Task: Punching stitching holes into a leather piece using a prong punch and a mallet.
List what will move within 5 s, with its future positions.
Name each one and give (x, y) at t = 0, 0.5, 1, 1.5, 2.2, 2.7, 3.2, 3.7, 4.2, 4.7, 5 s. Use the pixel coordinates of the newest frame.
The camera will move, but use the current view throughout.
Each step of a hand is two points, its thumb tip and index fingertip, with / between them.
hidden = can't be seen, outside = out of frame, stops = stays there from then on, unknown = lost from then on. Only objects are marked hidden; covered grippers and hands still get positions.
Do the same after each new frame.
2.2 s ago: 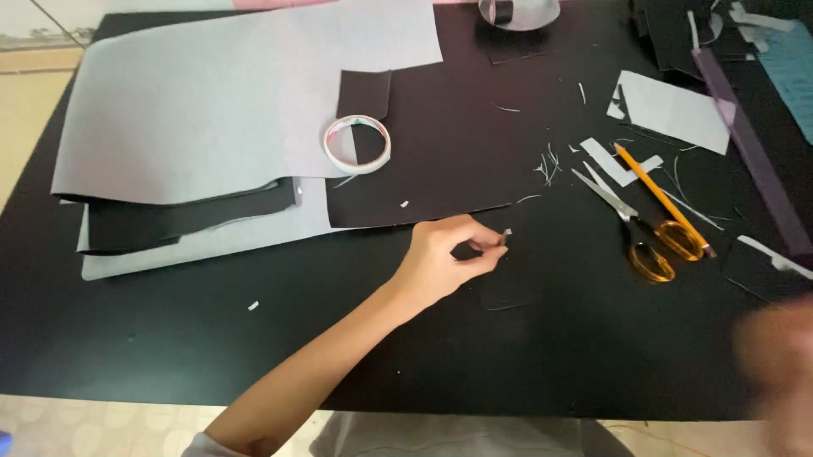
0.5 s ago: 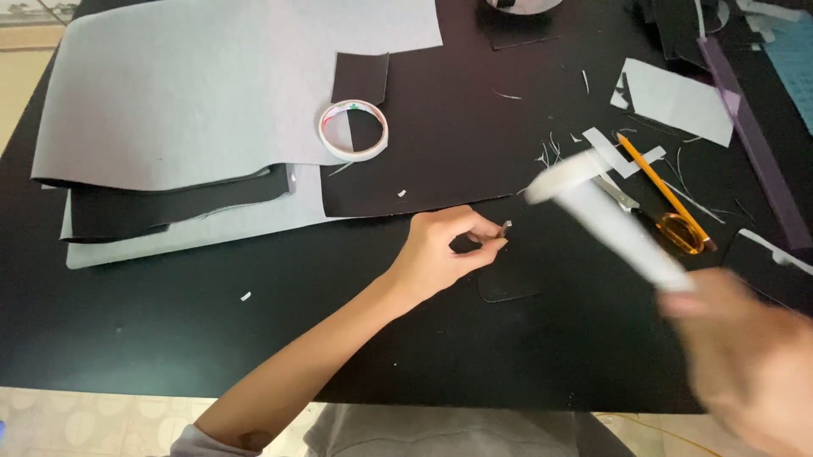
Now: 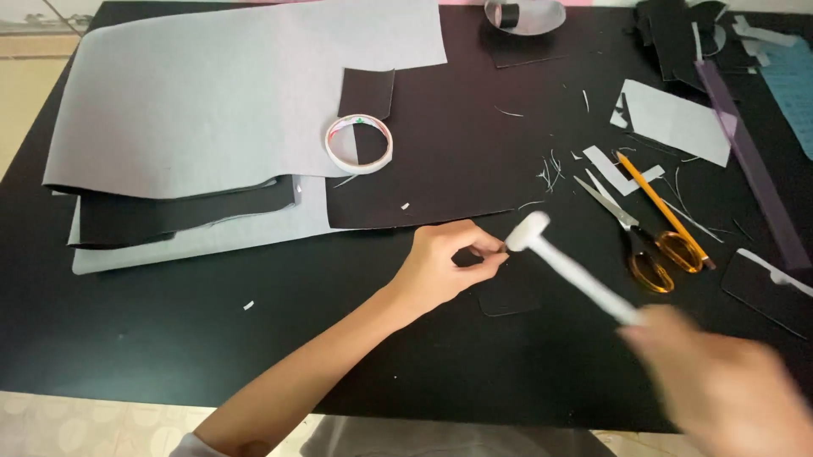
white mallet: (574, 273) (575, 272) (514, 185) (533, 185) stops
metal prong punch: (503, 249) (503, 246) (506, 244) (500, 253) (530, 257) (544, 245) (534, 251) (533, 254) stops
left hand: (505, 260)/(502, 253) (503, 262)/(497, 257) (504, 256)/(496, 255) (480, 266)/(469, 273) (453, 277)/(459, 290) (460, 299)/(474, 305) (457, 315)/(487, 314) (462, 317)/(488, 316) (483, 314)/(468, 335) (472, 319)/(491, 320) (471, 321)/(496, 313)
right hand: (645, 333)/(659, 329) (637, 355)/(631, 341) (536, 214)/(548, 199) (489, 267)/(496, 259) (504, 266)/(505, 261) (515, 258)/(519, 252) (507, 261)/(510, 259) (506, 263)/(510, 265) (507, 266)/(510, 261) stops

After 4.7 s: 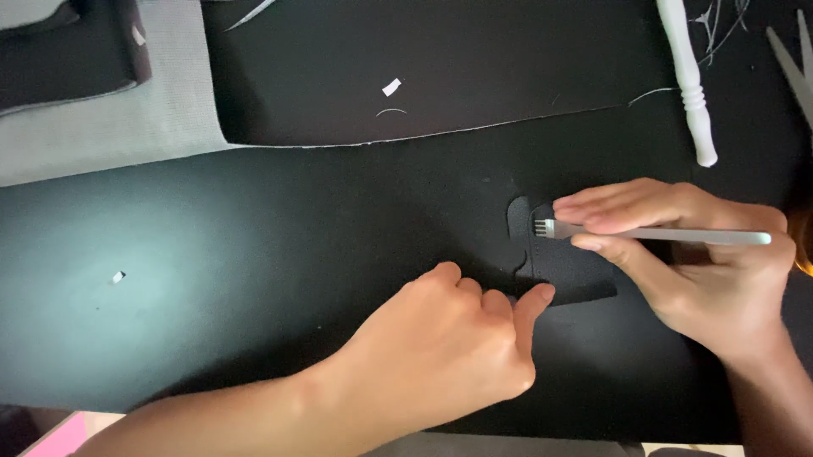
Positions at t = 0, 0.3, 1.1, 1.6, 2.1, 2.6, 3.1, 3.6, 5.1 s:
metal prong punch: (649, 234) (651, 236) (651, 243) (650, 245) (649, 243) (648, 251) (647, 248) (647, 244) (657, 233)
left hand: (494, 305)/(525, 310) (494, 311)/(536, 301) (485, 310)/(536, 303) (484, 310)/(532, 304) (480, 314)/(534, 303) (471, 320)/(535, 302) (483, 314)/(531, 309) (481, 309)/(526, 310) (465, 325)/(525, 311)

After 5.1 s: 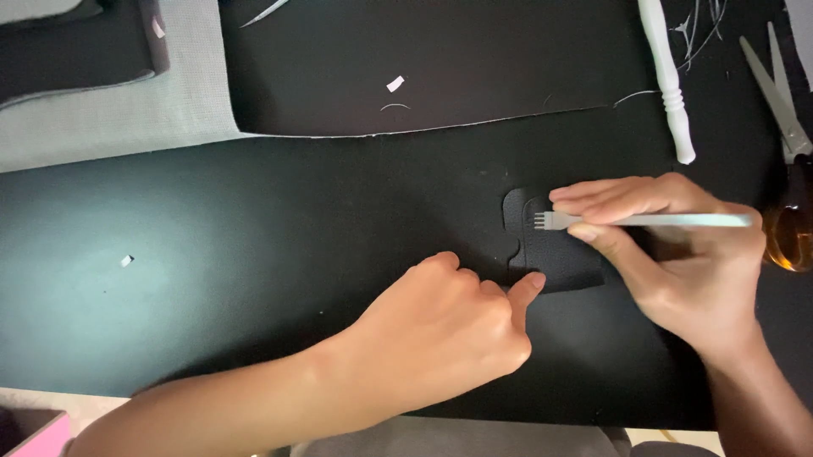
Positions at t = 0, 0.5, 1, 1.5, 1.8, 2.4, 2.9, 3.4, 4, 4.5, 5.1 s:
metal prong punch: (640, 221) (635, 225) (635, 226) (633, 230) (633, 234) (630, 235) (631, 231) (628, 235) (607, 224) (616, 231) (629, 263)
left hand: (462, 312)/(519, 298) (474, 300)/(513, 304) (483, 299)/(515, 304) (486, 301)/(522, 297) (493, 300)/(516, 301) (482, 309)/(523, 296) (479, 297)/(510, 303) (470, 299)/(511, 302) (476, 298)/(539, 273) (625, 272)/(625, 270) (616, 267)/(607, 288)
right hand: (571, 225)/(590, 221) (567, 227)/(585, 222) (567, 227)/(587, 219) (565, 227)/(582, 223) (564, 228)/(577, 229) (562, 225)/(576, 226) (560, 221)/(576, 226) (560, 222)/(574, 228) (568, 222)/(564, 234) (563, 222)/(550, 209) (666, 93)/(694, 88)

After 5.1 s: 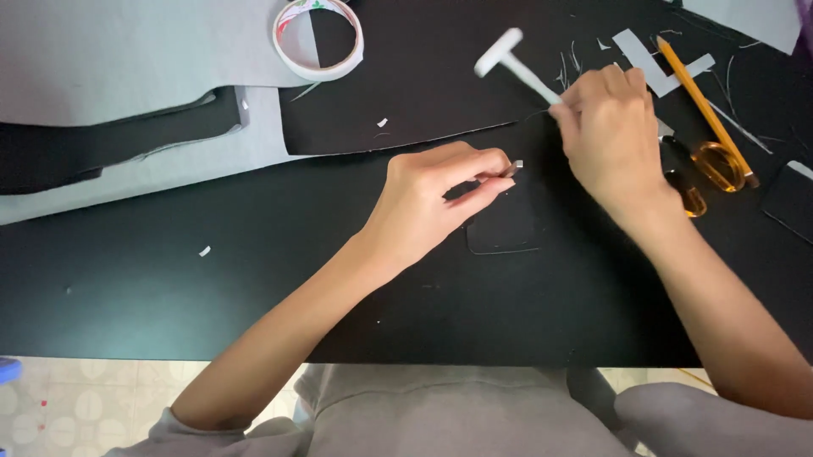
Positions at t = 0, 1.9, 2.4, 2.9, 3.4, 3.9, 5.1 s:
white mallet: (540, 86) (594, 177) (645, 166) (609, 269) (552, 297) (594, 186) (623, 166)
left hand: (508, 178)/(501, 185) (495, 177)/(497, 168) (498, 181)/(499, 174) (496, 183)/(499, 174) (494, 181)/(498, 177) (498, 184)/(503, 177) (504, 186)/(506, 175)
right hand: (560, 111)/(573, 104) (669, 250)/(673, 239) (688, 266)/(691, 242) (704, 223)/(654, 236) (596, 305)/(582, 330) (643, 254)/(648, 234) (682, 228)/(671, 213)

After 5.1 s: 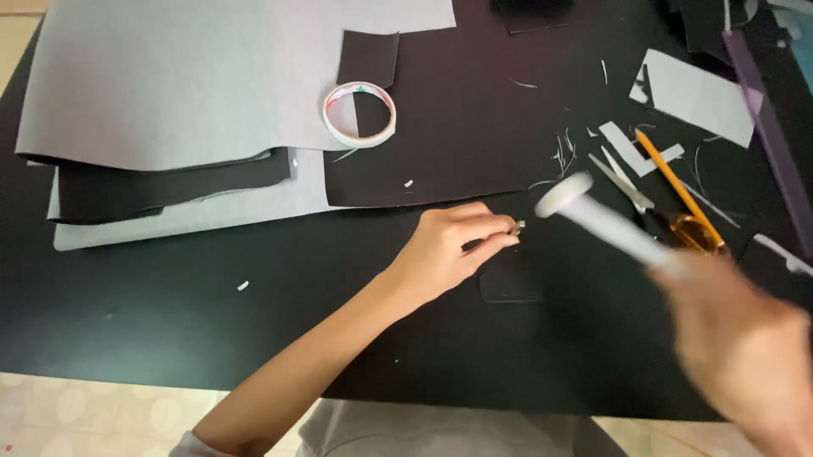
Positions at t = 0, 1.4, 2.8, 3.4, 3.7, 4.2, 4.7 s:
white mallet: (614, 231) (516, 166) stops
metal prong punch: (516, 228) (538, 241) (588, 213) (579, 234) (591, 223) (573, 224) (570, 228)
small notched black leather piece: (511, 268) (511, 268) (512, 260) (516, 244) (517, 238) (492, 266) (489, 258)
left hand: (515, 242)/(517, 232) (463, 252)/(470, 264) (497, 256)/(500, 228) (476, 206)/(491, 236) (492, 256)/(495, 242) (494, 242)/(498, 207) (487, 239)/(496, 210)
right hand: (668, 286)/(657, 273) (505, 252)/(508, 239) (556, 236)/(562, 239) (531, 244)/(588, 267) (542, 238)/(552, 249) (548, 237)/(534, 242) (572, 210)/(557, 229)

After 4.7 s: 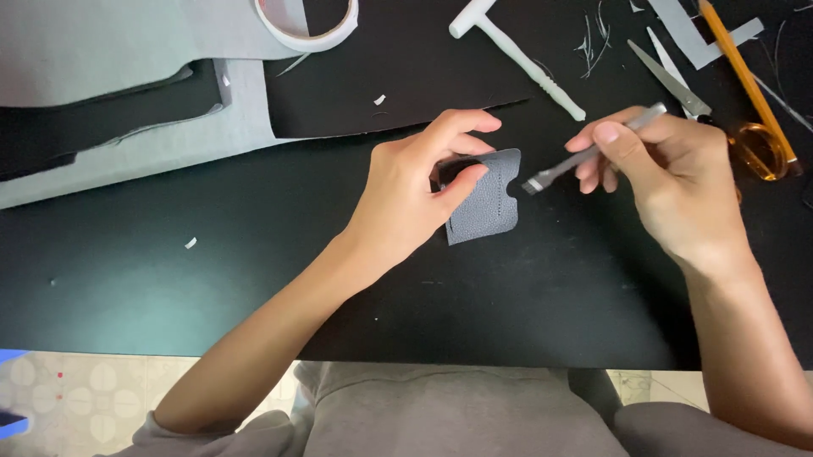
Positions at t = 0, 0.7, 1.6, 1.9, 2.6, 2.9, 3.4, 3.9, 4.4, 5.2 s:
metal prong punch: (593, 150) (584, 147) (565, 158) (570, 168) (564, 185) (589, 172) (592, 180) (582, 189) (577, 191) (573, 176)
small notched black leather piece: (481, 197) (473, 193) (479, 188) (474, 186) (482, 181) (493, 205) (485, 210) (481, 218) (477, 215) (469, 221)
left hand: (479, 170)/(491, 131) (471, 193)/(470, 172) (474, 223)/(471, 225) (475, 224)/(482, 213) (473, 224)/(474, 222) (489, 207)/(466, 144) (467, 197)/(463, 188) (465, 199)/(461, 192) (467, 196)/(462, 193) (471, 209)/(478, 178)
right hand: (598, 125)/(575, 152) (586, 129)/(578, 142) (557, 163)/(567, 151) (556, 175)/(564, 168) (522, 205)/(547, 189) (545, 203)/(540, 205) (550, 211)/(534, 212) (537, 225)/(534, 227) (520, 225)/(548, 242) (560, 180)/(560, 178)

